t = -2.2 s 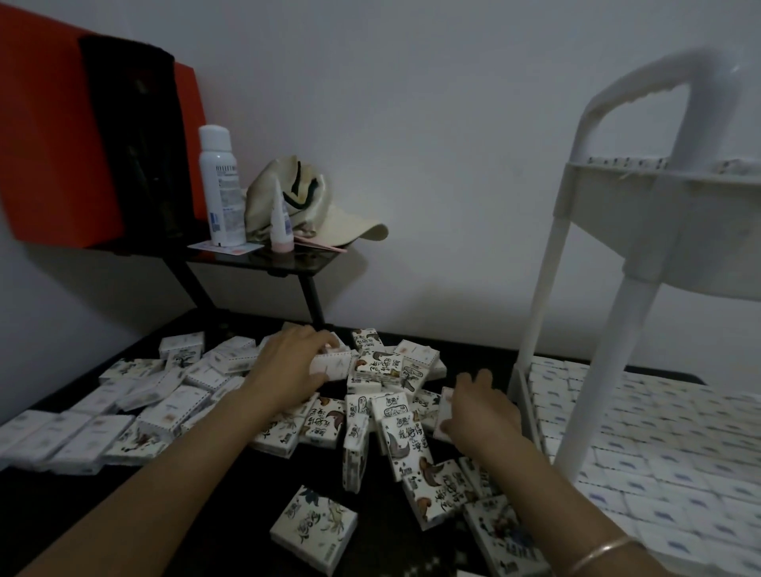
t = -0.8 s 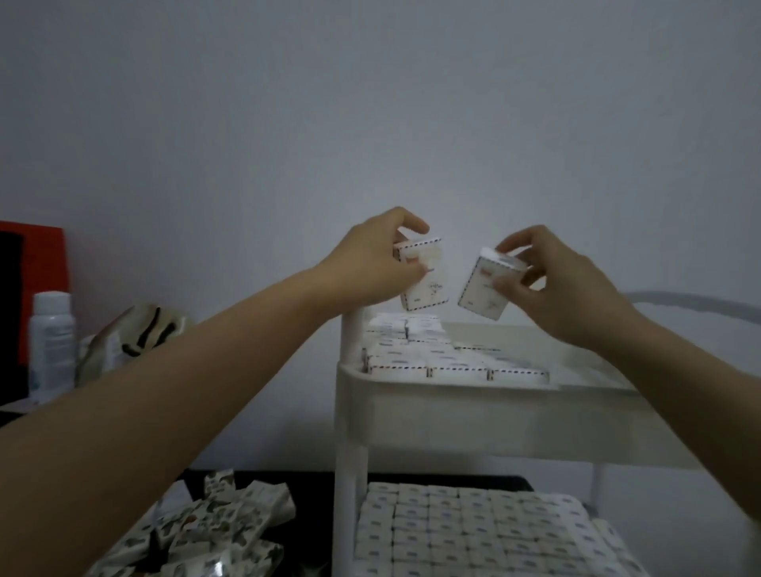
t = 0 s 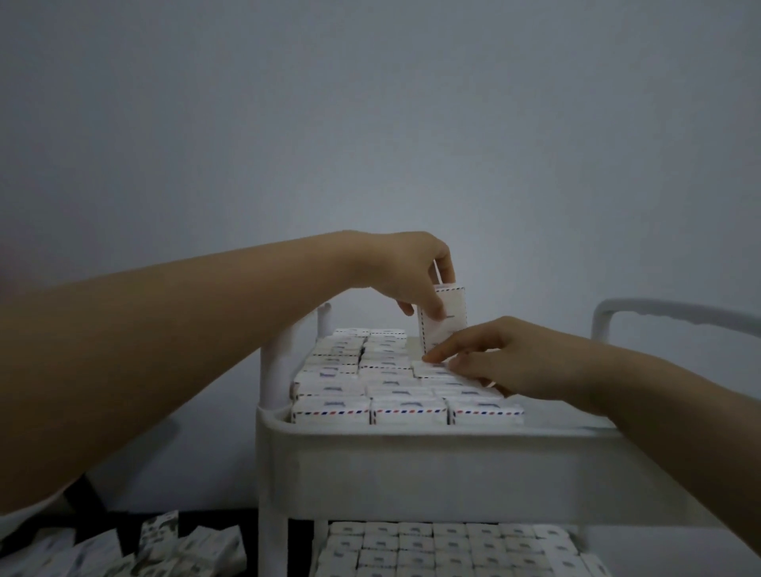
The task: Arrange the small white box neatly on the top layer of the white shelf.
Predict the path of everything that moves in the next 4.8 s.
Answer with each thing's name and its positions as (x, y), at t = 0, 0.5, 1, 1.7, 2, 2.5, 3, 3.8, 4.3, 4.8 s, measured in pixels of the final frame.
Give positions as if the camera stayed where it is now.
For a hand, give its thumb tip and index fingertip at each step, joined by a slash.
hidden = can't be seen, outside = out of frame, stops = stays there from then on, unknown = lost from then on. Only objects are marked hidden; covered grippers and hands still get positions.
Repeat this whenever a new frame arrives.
small white box with striped border: (442, 319) (434, 358) stops
small white box with striped border: hidden hidden hidden hidden outside outside outside (104, 362) (376, 284) (412, 286)
small white box with striped border: hidden hidden hidden hidden outside outside outside (246, 325) (467, 302) (430, 346)
left hand: (444, 311)/(450, 283) (433, 358)/(443, 344) (367, 273)/(381, 280) outside outside outside outside (137, 310)/(170, 258) (382, 263)/(395, 226) (417, 267)/(430, 251)
right hand: (446, 357)/(421, 361) (454, 343)/(448, 359) (452, 355)/(455, 376) outside outside outside/(1, 569) outside (286, 339)/(248, 295) (462, 292)/(458, 267) (438, 353)/(429, 337)

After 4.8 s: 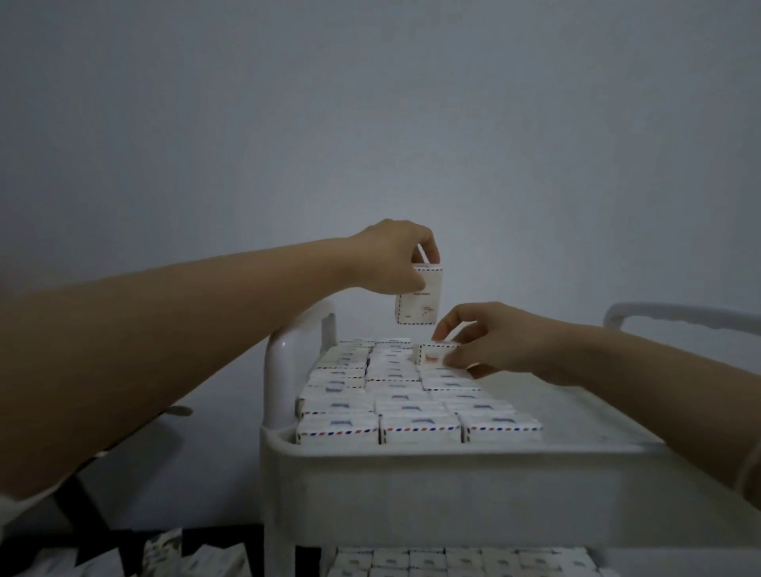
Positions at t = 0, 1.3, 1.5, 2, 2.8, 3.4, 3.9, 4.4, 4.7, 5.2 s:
small white box with striped border: (419, 294) (435, 356) (435, 356) (435, 356) (435, 356) (435, 356) (435, 356) (435, 356) hidden hidden
small white box with striped border: hidden hidden hidden outside outside outside (178, 417) (382, 279) (400, 270) (433, 306)
small white box with striped border: hidden hidden hidden outside outside outside (147, 319) (457, 290) (447, 334) (434, 350)
left hand: (423, 274)/(436, 258) (401, 300)/(431, 314) (286, 308)/(324, 302) outside outside outside (175, 360)/(192, 337) (387, 261)/(385, 231) (400, 253)/(407, 237) (440, 293)/(444, 272)
right hand: (447, 363)/(437, 346) (442, 294)/(424, 291) (296, 317)/(271, 346) outside outside outside (167, 229)/(219, 227) (456, 274)/(464, 261) (437, 322)/(441, 307) (428, 341)/(425, 341)

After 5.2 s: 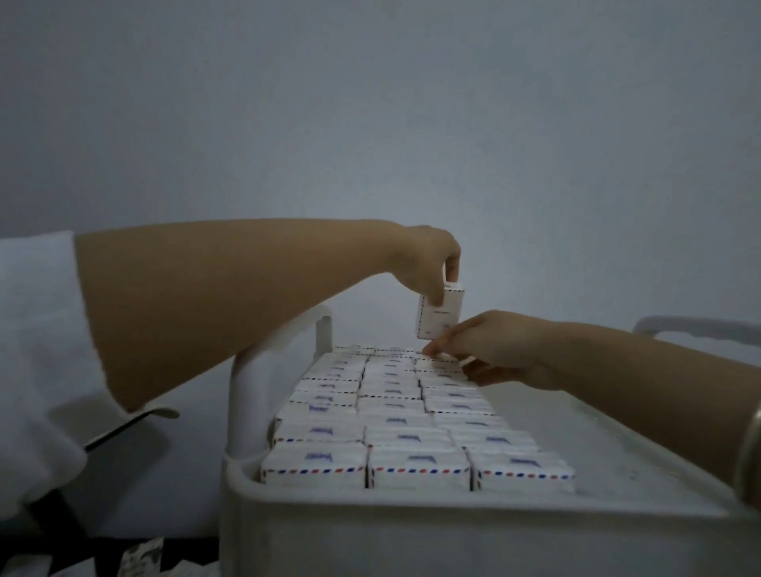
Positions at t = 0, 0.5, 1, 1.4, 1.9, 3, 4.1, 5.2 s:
small white box with striped border: (440, 312) (438, 348) (435, 357) hidden hidden hidden hidden hidden
small white box with striped border: outside outside outside outside outside outside (355, 261) (441, 301)
small white box with striped border: hidden hidden hidden hidden outside outside (480, 324) (490, 374)
left hand: (448, 297)/(452, 275) (439, 346)/(447, 326) (414, 269)/(428, 285) (28, 477)/(43, 487) outside outside (345, 255)/(369, 232) (471, 278)/(428, 282)
right hand: (432, 351)/(430, 350) (475, 355)/(461, 349) (465, 329)/(440, 315) outside outside outside (455, 279)/(461, 276) (465, 333)/(446, 357)

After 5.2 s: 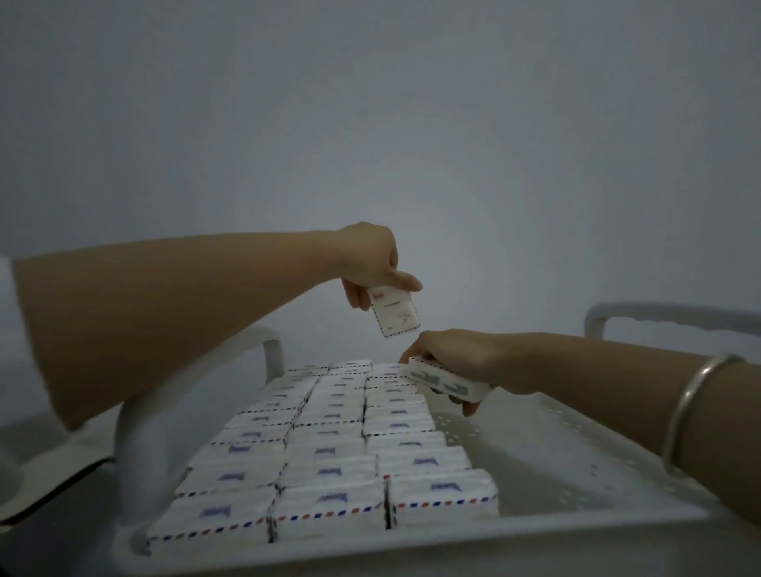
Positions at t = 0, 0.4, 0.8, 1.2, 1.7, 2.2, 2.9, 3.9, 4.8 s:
small white box with striped border: (394, 309) (400, 337) (397, 338) (392, 347) (392, 352) (391, 369) hidden hidden hidden
small white box with striped border: (448, 379) (449, 381) (452, 378) (455, 378) (461, 387) (477, 369) (538, 497) hidden hidden
left hand: (421, 284)/(380, 291) (431, 318)/(398, 320) (427, 318)/(393, 323) (422, 337)/(389, 340) (378, 311)/(405, 339) (365, 347)/(396, 359) (431, 393)/(404, 380) outside outside
right hand: (419, 340)/(404, 366) (408, 339)/(397, 370) (410, 347)/(397, 368) (422, 343)/(419, 356) (436, 363)/(425, 398) (433, 330)/(436, 339) (529, 492)/(496, 486) outside outside

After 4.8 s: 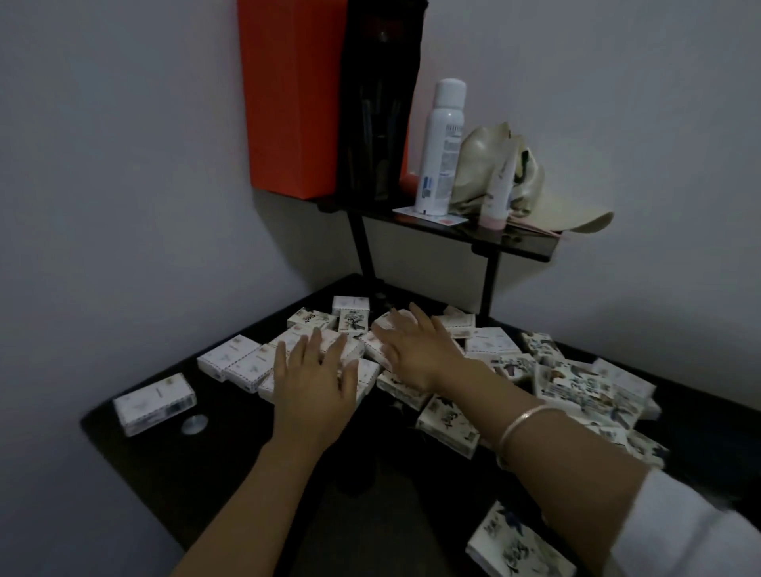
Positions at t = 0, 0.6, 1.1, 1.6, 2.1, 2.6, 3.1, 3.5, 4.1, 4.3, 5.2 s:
small white box with striped border: (361, 377) (398, 391) outside hidden hidden hidden hidden hidden hidden hidden hidden
small white box with striped border: (379, 346) (448, 364) outside hidden hidden hidden hidden hidden hidden hidden hidden
small white box with striped border: (623, 379) (623, 379) hidden hidden hidden hidden hidden hidden hidden hidden (609, 374)
left hand: (351, 362)/(342, 343) (422, 419)/(394, 336) outside unknown
right hand: (383, 342)/(373, 321) (446, 365)/(433, 316) outside unknown

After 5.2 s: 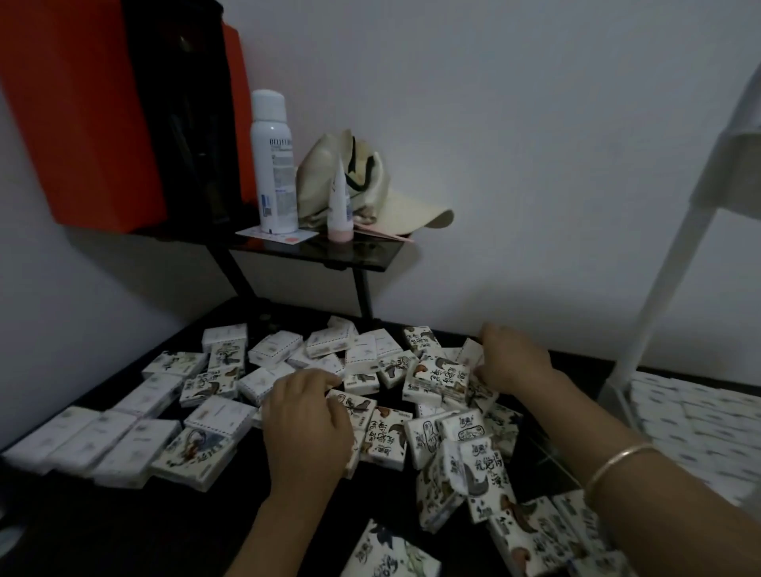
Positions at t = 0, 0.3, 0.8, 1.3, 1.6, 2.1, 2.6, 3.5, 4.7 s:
small white box with striped border: (323, 370) (327, 368) (337, 371) (428, 379) outside hidden outside outside hidden
small white box with striped border: (473, 356) (485, 339) (481, 374) (602, 402) outside hidden outside outside hidden
left hand: (328, 401)/(335, 384) (319, 381)/(305, 357) (347, 391)/(331, 353) (434, 395)/(433, 320) outside unknown
right hand: (480, 363)/(486, 339) (475, 346)/(495, 318) (474, 354)/(453, 335) (596, 370)/(561, 335) outside unknown

